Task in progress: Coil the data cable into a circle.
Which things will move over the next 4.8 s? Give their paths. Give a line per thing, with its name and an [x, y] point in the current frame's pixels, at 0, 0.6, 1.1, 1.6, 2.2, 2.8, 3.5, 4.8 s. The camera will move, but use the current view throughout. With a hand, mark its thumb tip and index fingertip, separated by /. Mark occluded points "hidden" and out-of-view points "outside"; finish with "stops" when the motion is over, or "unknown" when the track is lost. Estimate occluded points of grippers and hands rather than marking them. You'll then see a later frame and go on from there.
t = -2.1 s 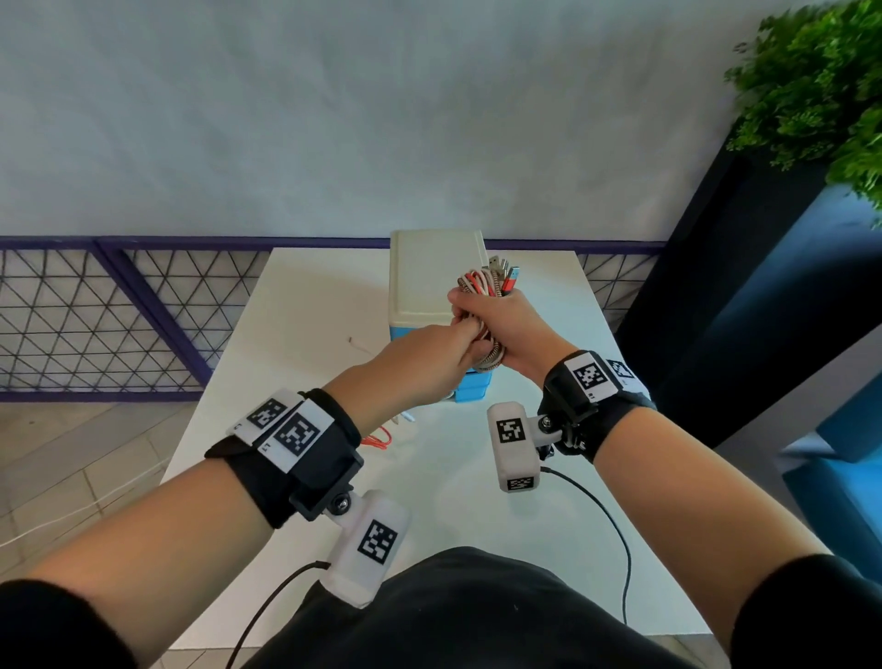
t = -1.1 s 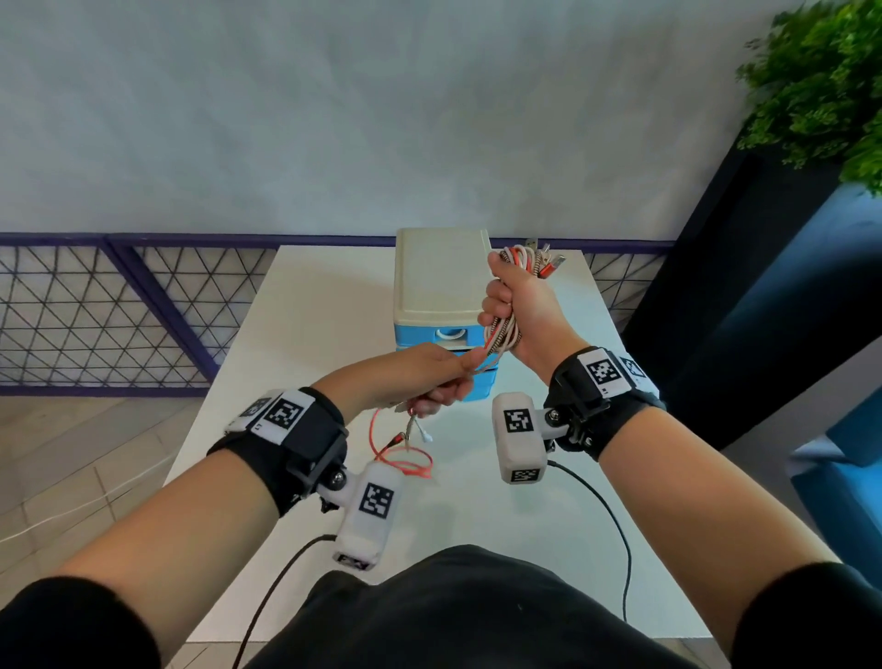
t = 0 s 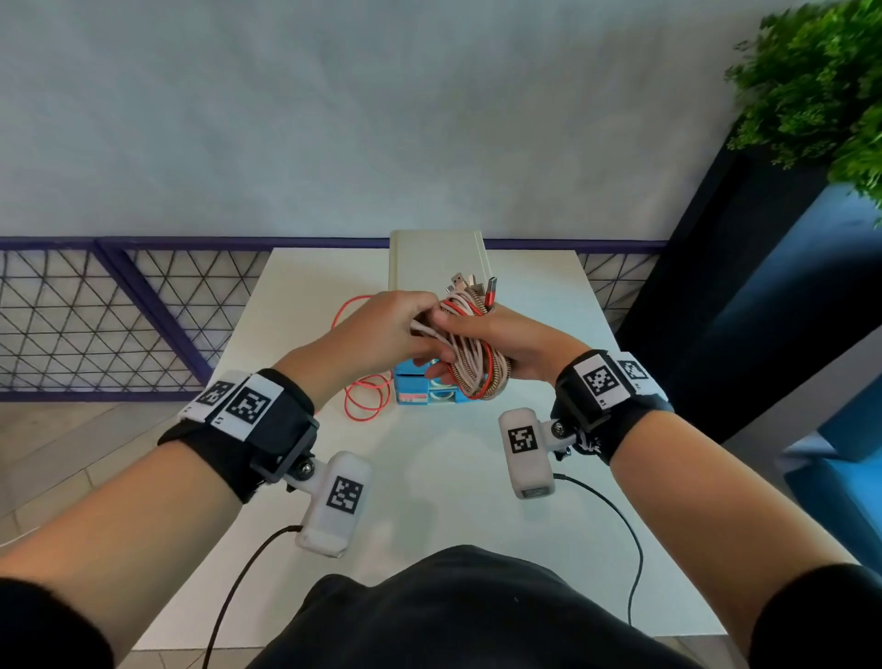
bundle of red and white data cables: [473, 345] [501, 345] [490, 336] [483, 351] [468, 335] [505, 304] [483, 335] [481, 365]
left hand: [448, 354]/[437, 337] [392, 277]/[400, 338] [419, 321]/[438, 317] [376, 271]/[395, 277] [465, 334]/[457, 343] [417, 353]/[416, 366] [423, 304]/[413, 338] [438, 398]/[433, 399]
right hand: [430, 321]/[419, 339] [456, 341]/[455, 342] [459, 310]/[466, 325] [448, 345]/[456, 348] [439, 288]/[441, 316] [485, 282]/[483, 282] [457, 316]/[458, 320] [449, 347]/[451, 346]

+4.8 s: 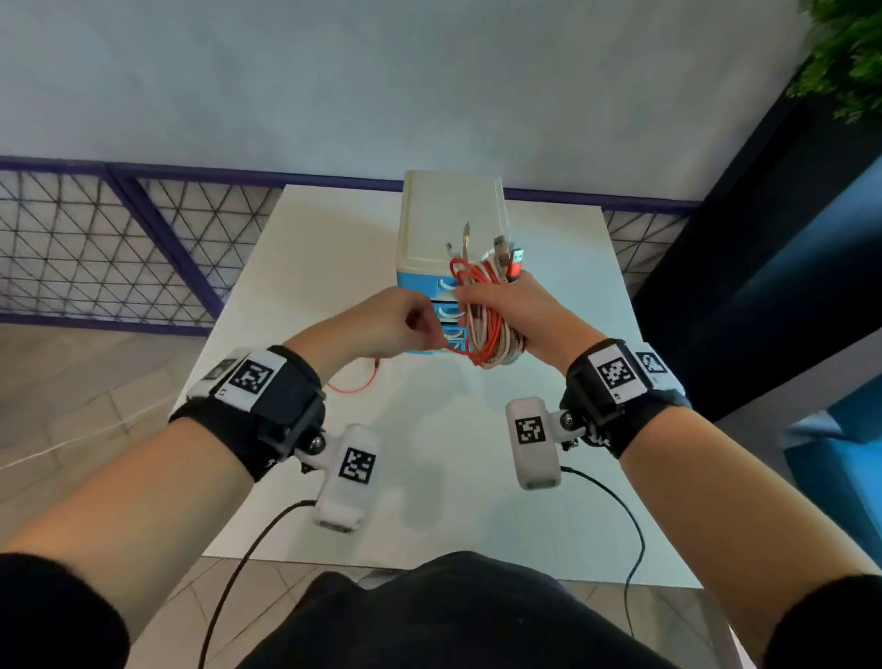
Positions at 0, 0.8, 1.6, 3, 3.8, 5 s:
bundle of red and white data cables: [487, 314] [483, 377] [489, 339] [485, 368] [474, 367] [496, 382]
left hand: [441, 345]/[436, 346] [402, 329]/[403, 362] [460, 348]/[461, 378] [389, 339]/[394, 357] [441, 368]/[425, 393] [398, 337]/[401, 364]
right hand: [456, 294]/[458, 293] [453, 347]/[456, 351] [468, 320]/[470, 322] [465, 338]/[471, 346] [454, 346]/[456, 339] [476, 363]/[478, 358]

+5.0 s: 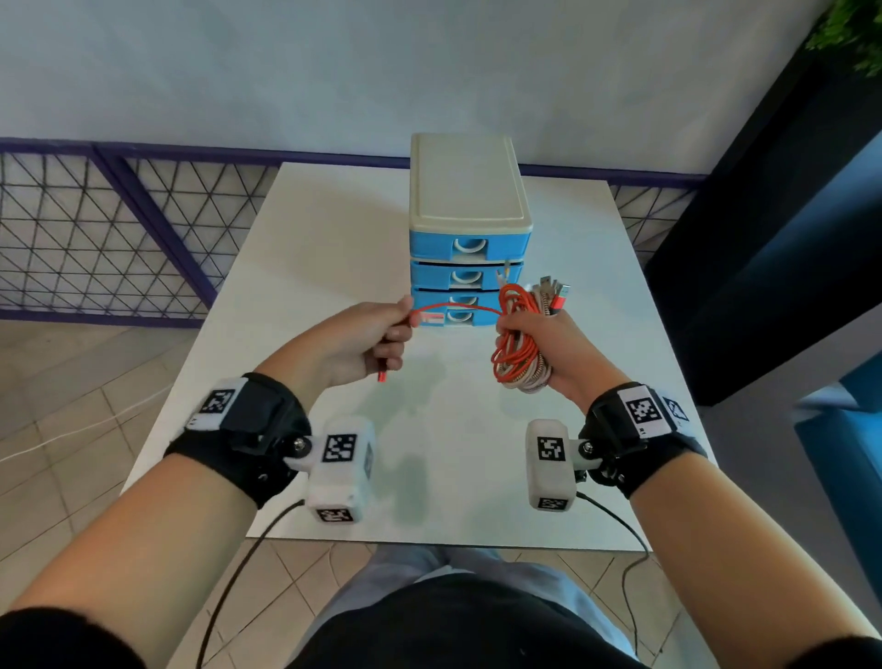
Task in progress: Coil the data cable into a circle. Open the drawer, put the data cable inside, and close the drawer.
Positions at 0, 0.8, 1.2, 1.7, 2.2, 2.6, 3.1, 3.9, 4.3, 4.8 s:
bundle of red and white data cables: [521, 339] [499, 343] [490, 377] [484, 375] [455, 352] [471, 296] [455, 267] [510, 229] [490, 247] [455, 259]
blue plastic drawer: [469, 246] [469, 246] [469, 246] [469, 246] [469, 246] [469, 246] [482, 238] [472, 288] [453, 292] [453, 292]
left hand: [416, 294]/[420, 321] [441, 322]/[445, 316] [456, 342]/[496, 292] [453, 348]/[461, 329] [444, 355]/[452, 337] [439, 239]/[456, 210] [411, 230]/[451, 212] [449, 314]/[466, 235] [431, 238]/[449, 216] [461, 229]/[449, 222]
right hand: [498, 322]/[499, 318] [469, 333]/[469, 330] [448, 364]/[447, 363] [432, 369]/[441, 362] [462, 367]/[457, 347] [489, 319]/[474, 266] [464, 302]/[464, 257] [518, 275]/[517, 243] [499, 283]/[522, 269] [449, 284]/[486, 269]

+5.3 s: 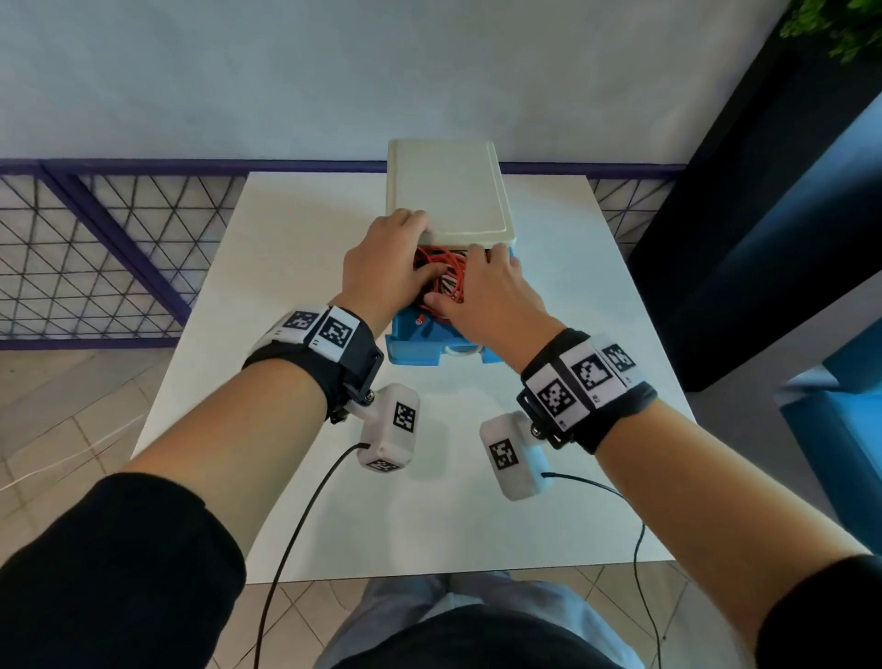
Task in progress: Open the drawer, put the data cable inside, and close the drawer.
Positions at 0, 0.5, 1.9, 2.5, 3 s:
blue plastic drawer: [438, 341] [438, 341] [438, 341] [450, 324] [444, 269]
left hand: [445, 264]/[428, 237] [443, 285]/[427, 225] [438, 309]/[425, 226] [430, 342]/[429, 228] [431, 274]/[426, 236]
right hand: [427, 293]/[473, 259] [420, 317]/[438, 254] [427, 301]/[426, 274] [439, 259]/[445, 235] [458, 236]/[446, 235]

